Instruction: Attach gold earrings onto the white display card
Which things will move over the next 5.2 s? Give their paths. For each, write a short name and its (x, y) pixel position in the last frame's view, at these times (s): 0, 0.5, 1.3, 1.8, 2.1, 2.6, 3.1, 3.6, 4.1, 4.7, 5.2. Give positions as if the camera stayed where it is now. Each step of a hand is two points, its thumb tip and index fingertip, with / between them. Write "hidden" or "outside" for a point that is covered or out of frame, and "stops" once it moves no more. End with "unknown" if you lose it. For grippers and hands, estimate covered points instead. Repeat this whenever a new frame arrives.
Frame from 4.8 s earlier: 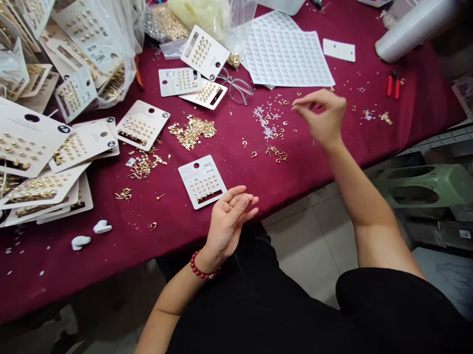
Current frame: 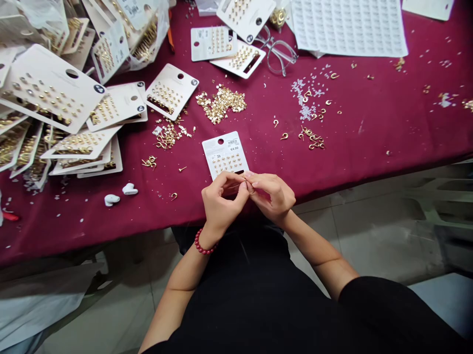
small gold hoop earring: (247, 181) (245, 179) (245, 178) (246, 175) (245, 175) (244, 175) (238, 174) (240, 175) (249, 179) (247, 176) (246, 175)
left hand: (247, 184)/(245, 183) (247, 181)/(244, 184) (247, 181)/(243, 185) (245, 178)/(243, 180) (247, 179)/(244, 180) (247, 177)/(243, 178) (238, 173)/(233, 164) (242, 175)/(240, 165) (249, 183)/(250, 177) (246, 177)/(248, 171) (246, 175)/(248, 169)
right hand: (246, 185)/(251, 183) (243, 185)/(247, 183) (243, 186)/(249, 192) (249, 179)/(255, 180) (248, 180)/(251, 174) (247, 183)/(245, 179) (243, 178)/(239, 172) (244, 178)/(240, 177) (254, 183)/(249, 181) (250, 181)/(247, 179) (249, 179)/(244, 177)

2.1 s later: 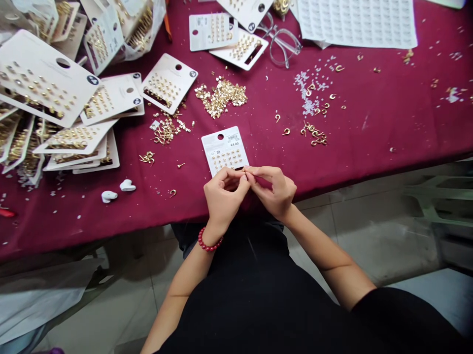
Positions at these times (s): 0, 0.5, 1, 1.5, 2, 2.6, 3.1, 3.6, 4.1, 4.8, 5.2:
small gold hoop earring: (245, 172) (245, 171) (239, 170) (241, 171) (250, 176) (248, 172) (247, 172) (226, 183) (220, 191) (222, 194) (221, 194)
left hand: (247, 175)/(245, 177) (248, 174)/(244, 174) (238, 169)/(234, 161) (242, 171)/(241, 162) (250, 180)/(251, 174) (247, 174)/(249, 168) (247, 172)/(249, 165) (222, 187)/(229, 178) (216, 194)/(221, 188) (217, 194)/(218, 195) (218, 194)/(217, 199)
right hand: (249, 176)/(252, 171) (247, 180)/(246, 176) (244, 175)/(239, 168) (245, 175)/(241, 174) (254, 180)/(250, 178) (251, 178)/(248, 175) (249, 176)/(245, 174) (231, 184)/(222, 179) (224, 192)/(217, 186) (225, 195)/(221, 191) (224, 194)/(222, 195)

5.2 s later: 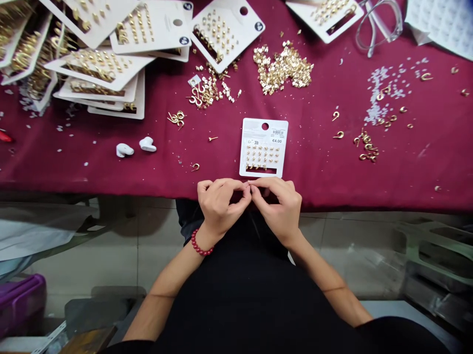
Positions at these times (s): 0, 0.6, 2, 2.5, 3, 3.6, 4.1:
white earring display card: (263, 148) (263, 148) (263, 148) (263, 148) (263, 148) (263, 148) (273, 142)
small gold hoop earring: (249, 185) (250, 185) (300, 171) (278, 178) (274, 195) (307, 178) (300, 169)
left hand: (245, 184)/(244, 189) (249, 185)/(246, 190) (232, 160)/(234, 156) (276, 182)/(275, 172) (274, 195)/(267, 194) (267, 163)/(259, 127) (268, 164)/(273, 125)
right hand: (253, 186)/(250, 186) (251, 188)/(251, 188) (297, 171)/(300, 159) (274, 180)/(277, 176) (272, 193)/(271, 195) (304, 178)/(307, 176) (298, 173)/(302, 165)

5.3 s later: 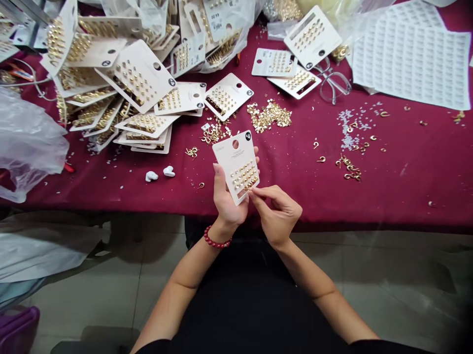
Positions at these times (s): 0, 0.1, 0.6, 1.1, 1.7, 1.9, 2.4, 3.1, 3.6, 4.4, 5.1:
white earring display card: (237, 167) (236, 167) (231, 166) (233, 165) (231, 167) (213, 177) (229, 162) (273, 168) (264, 165) (263, 161) (258, 159)
small gold hoop earring: (250, 191) (248, 190) (246, 188) (242, 189) (242, 190) (239, 185) (239, 185) hidden hidden hidden hidden
left hand: (212, 161)/(241, 138) (211, 162)/(239, 139) (209, 165)/(232, 138) (210, 167)/(229, 138) (217, 173)/(218, 144) (198, 184)/(209, 147) (222, 186)/(225, 170) (287, 202)/(276, 174) (270, 182)/(262, 180) (265, 178)/(263, 176) (262, 176)/(261, 165)
right hand: (250, 192)/(250, 188) (249, 192)/(250, 188) (247, 191)/(248, 189) (244, 191)/(244, 189) (248, 197)/(240, 184) (238, 210)/(222, 195) (241, 219)/(231, 195) (272, 189)/(267, 186) (271, 184)/(262, 184) (264, 180)/(265, 164) (265, 176)/(262, 173)

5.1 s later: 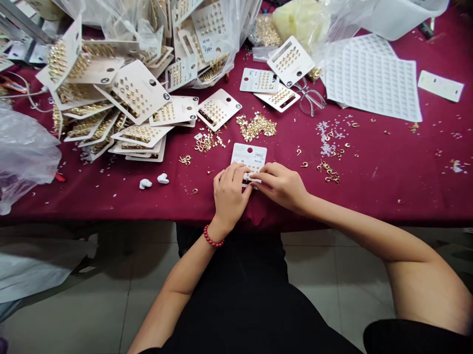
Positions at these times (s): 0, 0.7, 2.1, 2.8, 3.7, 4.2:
small gold earring piece: hidden hidden (258, 138) (257, 176) (255, 178) (251, 181)
left hand: (252, 180)/(251, 170) (251, 180)/(252, 167) (254, 181)/(256, 178) (254, 183)/(248, 176) (250, 184)/(250, 185) (247, 184)/(249, 183)
right hand: (254, 181)/(252, 178) (253, 179)/(257, 177) (258, 138)/(258, 138) (260, 173)/(257, 175) (257, 178)/(253, 180) (252, 179)/(251, 181)

